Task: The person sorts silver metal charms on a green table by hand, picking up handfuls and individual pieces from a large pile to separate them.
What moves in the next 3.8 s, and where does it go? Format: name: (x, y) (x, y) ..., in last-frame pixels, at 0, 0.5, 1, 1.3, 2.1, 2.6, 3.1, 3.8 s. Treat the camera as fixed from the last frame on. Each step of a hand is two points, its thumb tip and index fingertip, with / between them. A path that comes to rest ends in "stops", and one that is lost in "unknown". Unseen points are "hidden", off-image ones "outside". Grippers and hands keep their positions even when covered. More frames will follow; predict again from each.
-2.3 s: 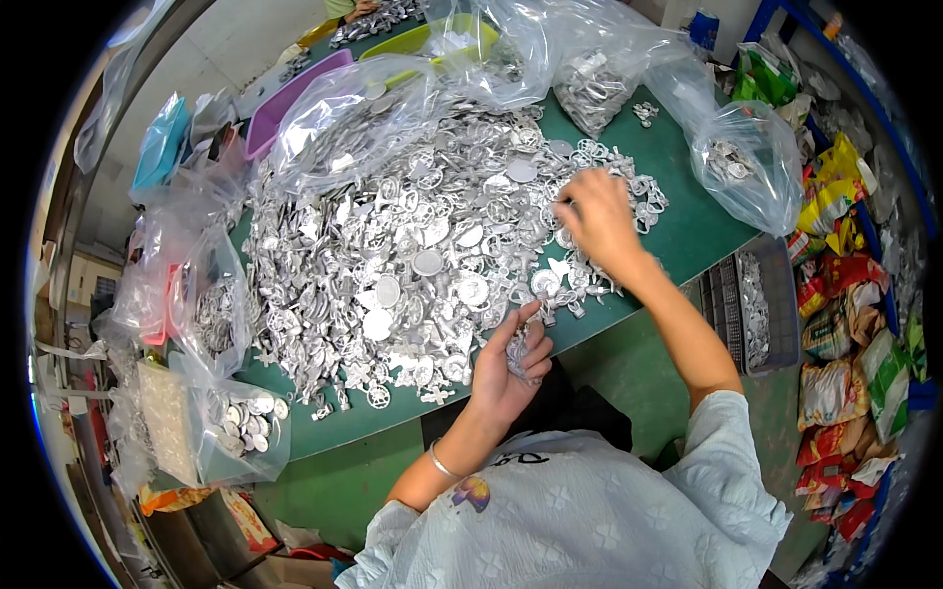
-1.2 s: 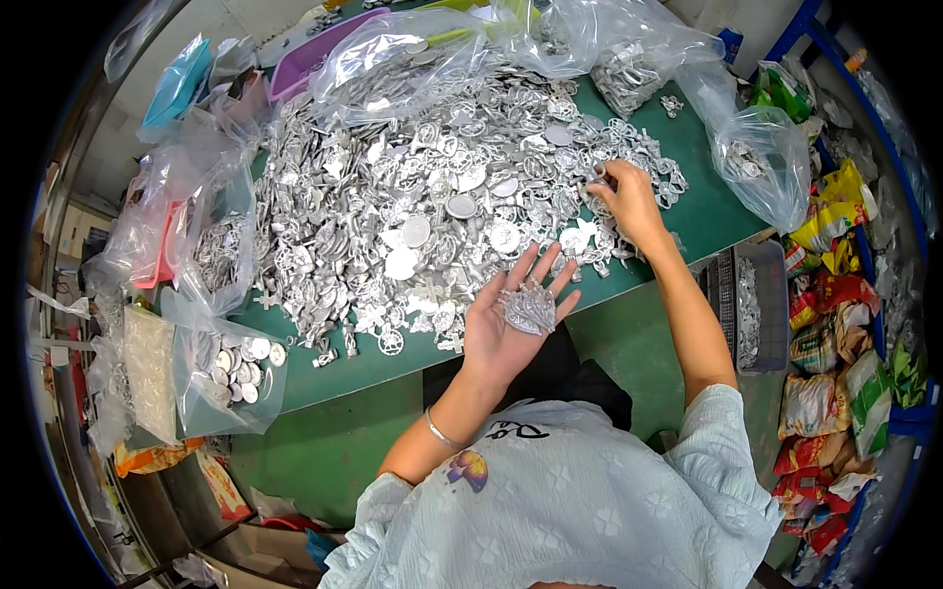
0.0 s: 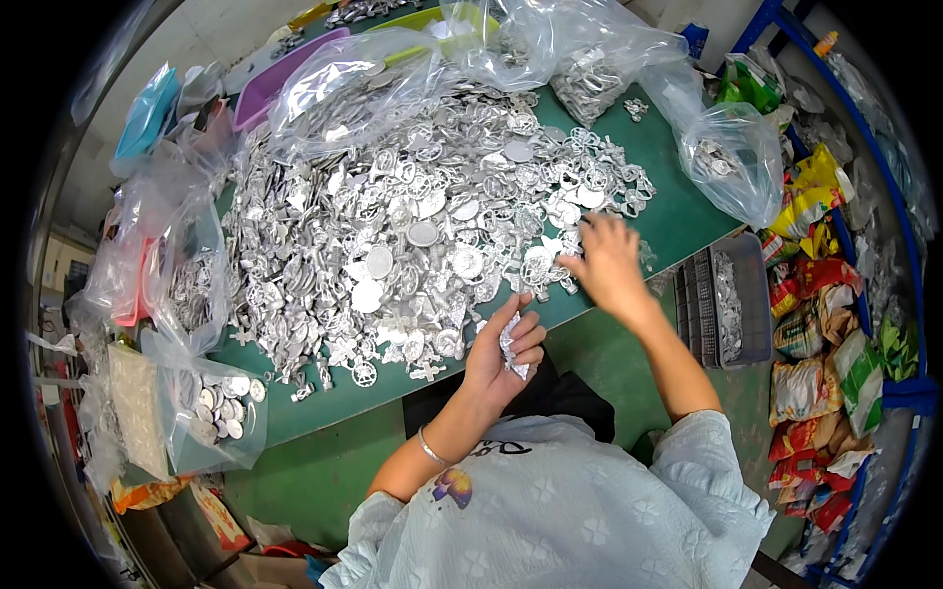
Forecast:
bunch of leaf-shaped silver charms: (511, 346) (525, 361) (519, 353) (533, 341) (517, 346) (524, 344) (522, 353) (523, 336)
left hand: (511, 300)/(526, 300) (540, 321)/(553, 304) (532, 307)/(540, 301) (543, 297)/(548, 280) (522, 296)/(536, 296) (530, 295)/(545, 295) (528, 299)/(543, 299) (518, 294)/(540, 281)
right hand: (564, 257)/(582, 228) (568, 254)/(570, 225) (572, 242)/(571, 230) (600, 168)/(605, 153) (575, 204)/(587, 175) (598, 174)/(615, 168) (595, 175)/(609, 164) (610, 179)/(606, 180)

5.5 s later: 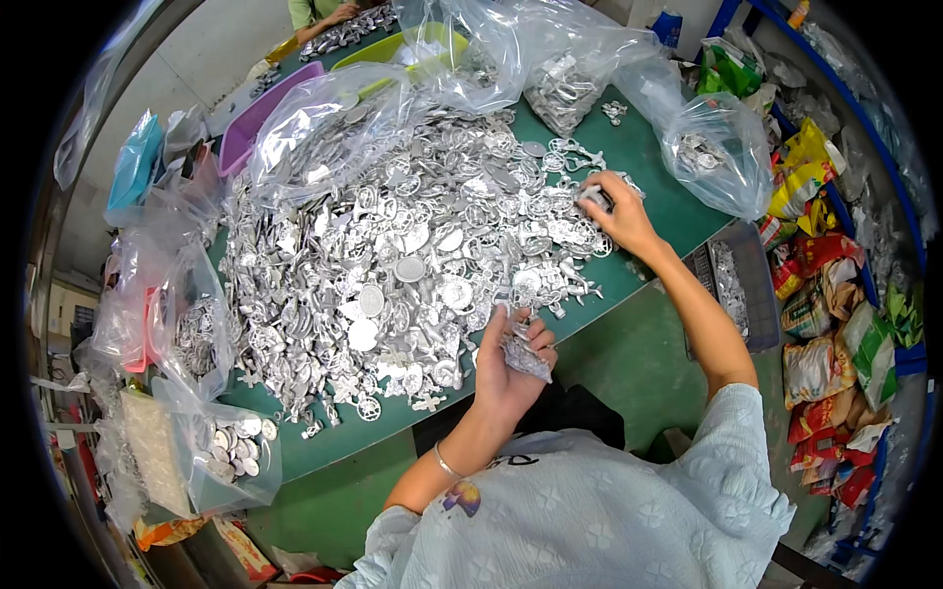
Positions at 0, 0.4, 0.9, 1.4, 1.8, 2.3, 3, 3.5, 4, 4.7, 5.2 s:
bunch of leaf-shaped silver charms: (523, 355) (525, 356) (519, 364) (509, 324) (549, 290) (707, 167) (703, 153) stops
bunch of round openwork silver charms: hidden hidden hidden hidden hidden hidden hidden (553, 310) (548, 319) (554, 294) (541, 290)
left hand: (501, 309)/(523, 311) (514, 315)/(531, 303) (514, 323)/(521, 314) (474, 306)/(496, 279) (559, 319)/(506, 258) (502, 344)/(438, 292) (525, 337)/(523, 302) (540, 287)/(562, 284) (543, 292)/(551, 274) (538, 263)/(554, 254) (532, 262)/(537, 245)
right hand: (586, 202)/(589, 186) (536, 223)/(541, 187) (585, 170)/(587, 155) (508, 317)/(509, 277) (561, 264)/(549, 247) (709, 166)/(691, 154) (598, 232)/(605, 222) (579, 264)/(576, 255) (596, 217)/(598, 212) (555, 224)/(555, 207) (553, 229)/(558, 222)

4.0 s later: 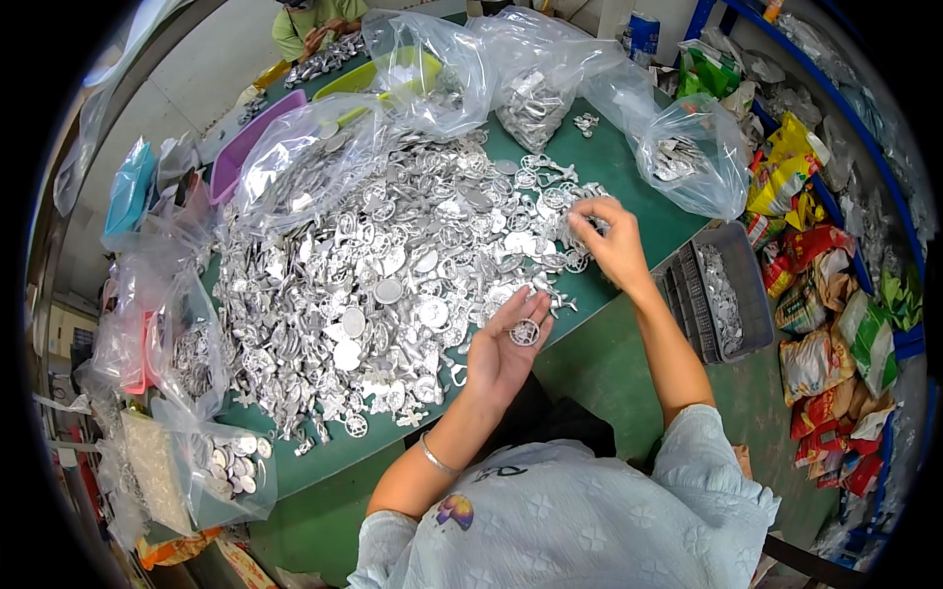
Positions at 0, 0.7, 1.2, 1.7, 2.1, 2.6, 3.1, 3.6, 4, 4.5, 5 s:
bunch of round openwork silver charms: (525, 333) (529, 308) (515, 305) (526, 326) (523, 337) (536, 323) (525, 327) (544, 321) (551, 316) (553, 311) (559, 313)
left hand: (517, 307)/(526, 289) (511, 278)/(528, 269) (504, 278)/(510, 262) (533, 294)/(534, 272) (532, 306)/(537, 282) (529, 291)/(543, 275) (517, 292)/(534, 290) (536, 288)/(551, 275) (534, 277)/(563, 277) (545, 284)/(557, 270) (555, 285)/(563, 267)
right hand: (567, 231)/(570, 225) (528, 240)/(528, 223) (524, 245)/(530, 238) (565, 190)/(569, 184) (584, 215)/(589, 208) (570, 257)/(570, 252) (597, 209)/(578, 194) (597, 198)/(595, 184) (582, 210)/(593, 200) (597, 219)/(605, 220) (600, 229)/(604, 223)

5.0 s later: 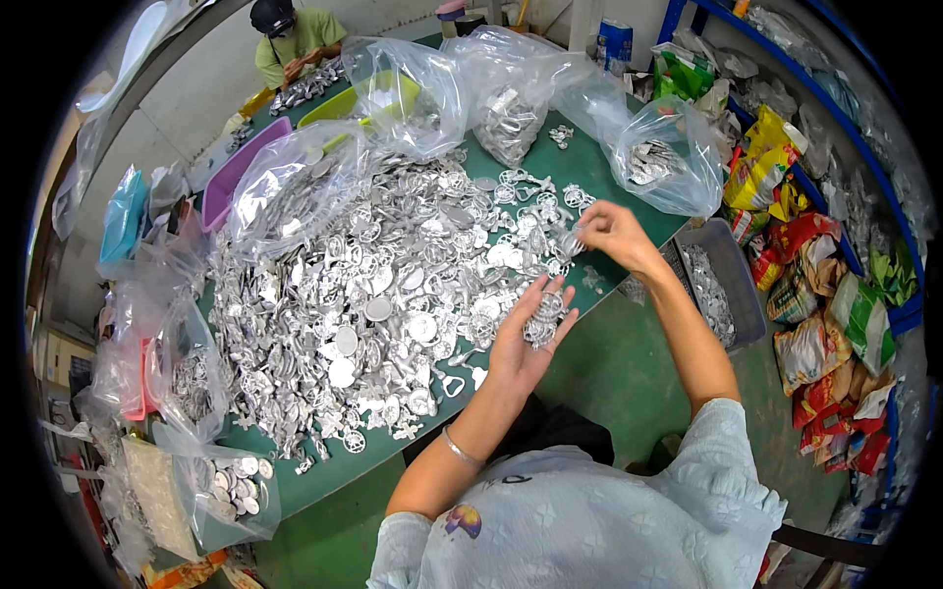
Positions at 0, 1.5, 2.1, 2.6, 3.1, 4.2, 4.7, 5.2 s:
bunch of round openwork silver charms: (544, 320) (542, 331) (535, 330) (529, 324) (521, 324) (525, 331) (520, 328) (508, 304)
left hand: (538, 292)/(545, 275) (514, 306)/(544, 296) (525, 310)/(538, 287) (500, 300)/(529, 290) (495, 306)/(518, 278) (516, 311)/(518, 292) (510, 307)/(512, 287) (484, 281)/(501, 266)
right hand: (579, 236)/(583, 230) (559, 296)/(549, 276) (548, 285)/(544, 283) (544, 288)/(540, 276) (522, 242)/(525, 218) (541, 203)/(548, 193) (533, 221)/(531, 208) (502, 219)/(496, 207)

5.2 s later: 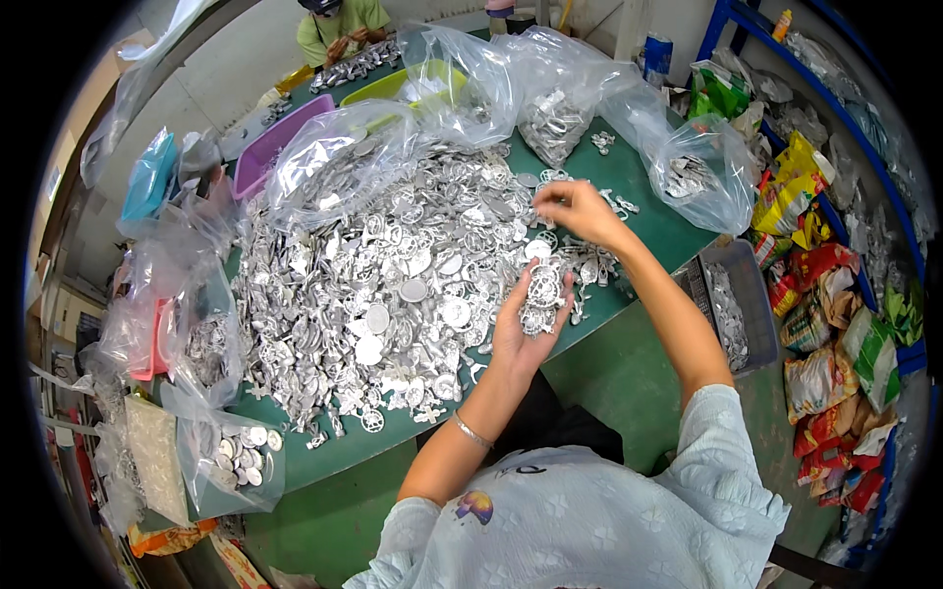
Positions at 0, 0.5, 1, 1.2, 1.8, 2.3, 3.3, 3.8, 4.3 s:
bunch of round openwork silver charms: (542, 299) (537, 302) (538, 311) (540, 314) (537, 318) (533, 326) (525, 326) (515, 307) (510, 285)
left hand: (521, 274)/(539, 262) (518, 283)/(529, 264) (522, 290)/(534, 271) (522, 293)/(534, 274) (521, 297)/(531, 277) (519, 305)/(528, 284) (509, 306)/(518, 288) (480, 279)/(506, 260) (476, 265)/(500, 247)
right hand: (543, 216)/(538, 205) (554, 210)/(548, 191) (553, 190)/(550, 177) (556, 192)/(552, 170) (534, 208)/(518, 190) (539, 185)/(537, 170) (551, 172)/(537, 177) (496, 272)/(497, 260) (525, 257)/(527, 231)

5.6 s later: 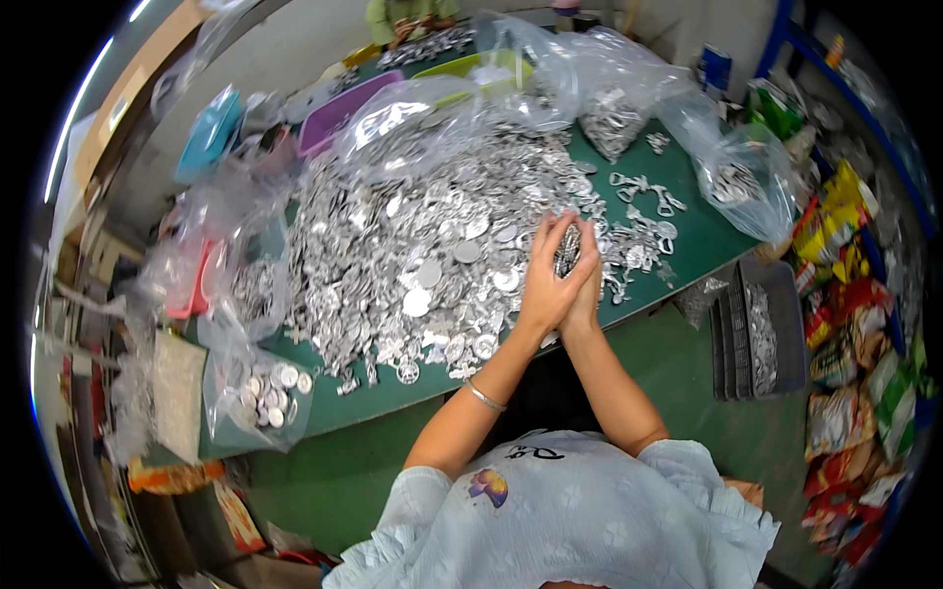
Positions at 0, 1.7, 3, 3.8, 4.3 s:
bunch of round openwork silver charms: (566, 250) (252, 284) stops
ring-shaped silver charm: hidden hidden hidden (398, 222) (477, 261)
left hand: (585, 253)/(570, 216) (227, 257)/(236, 248) (440, 268)/(443, 247) (408, 234)/(411, 230) (475, 242)/(489, 234)
right hand: (584, 234)/(561, 221) (471, 318)/(462, 303) (470, 223)/(483, 210) (484, 196)/(495, 183) (477, 169)/(478, 160)

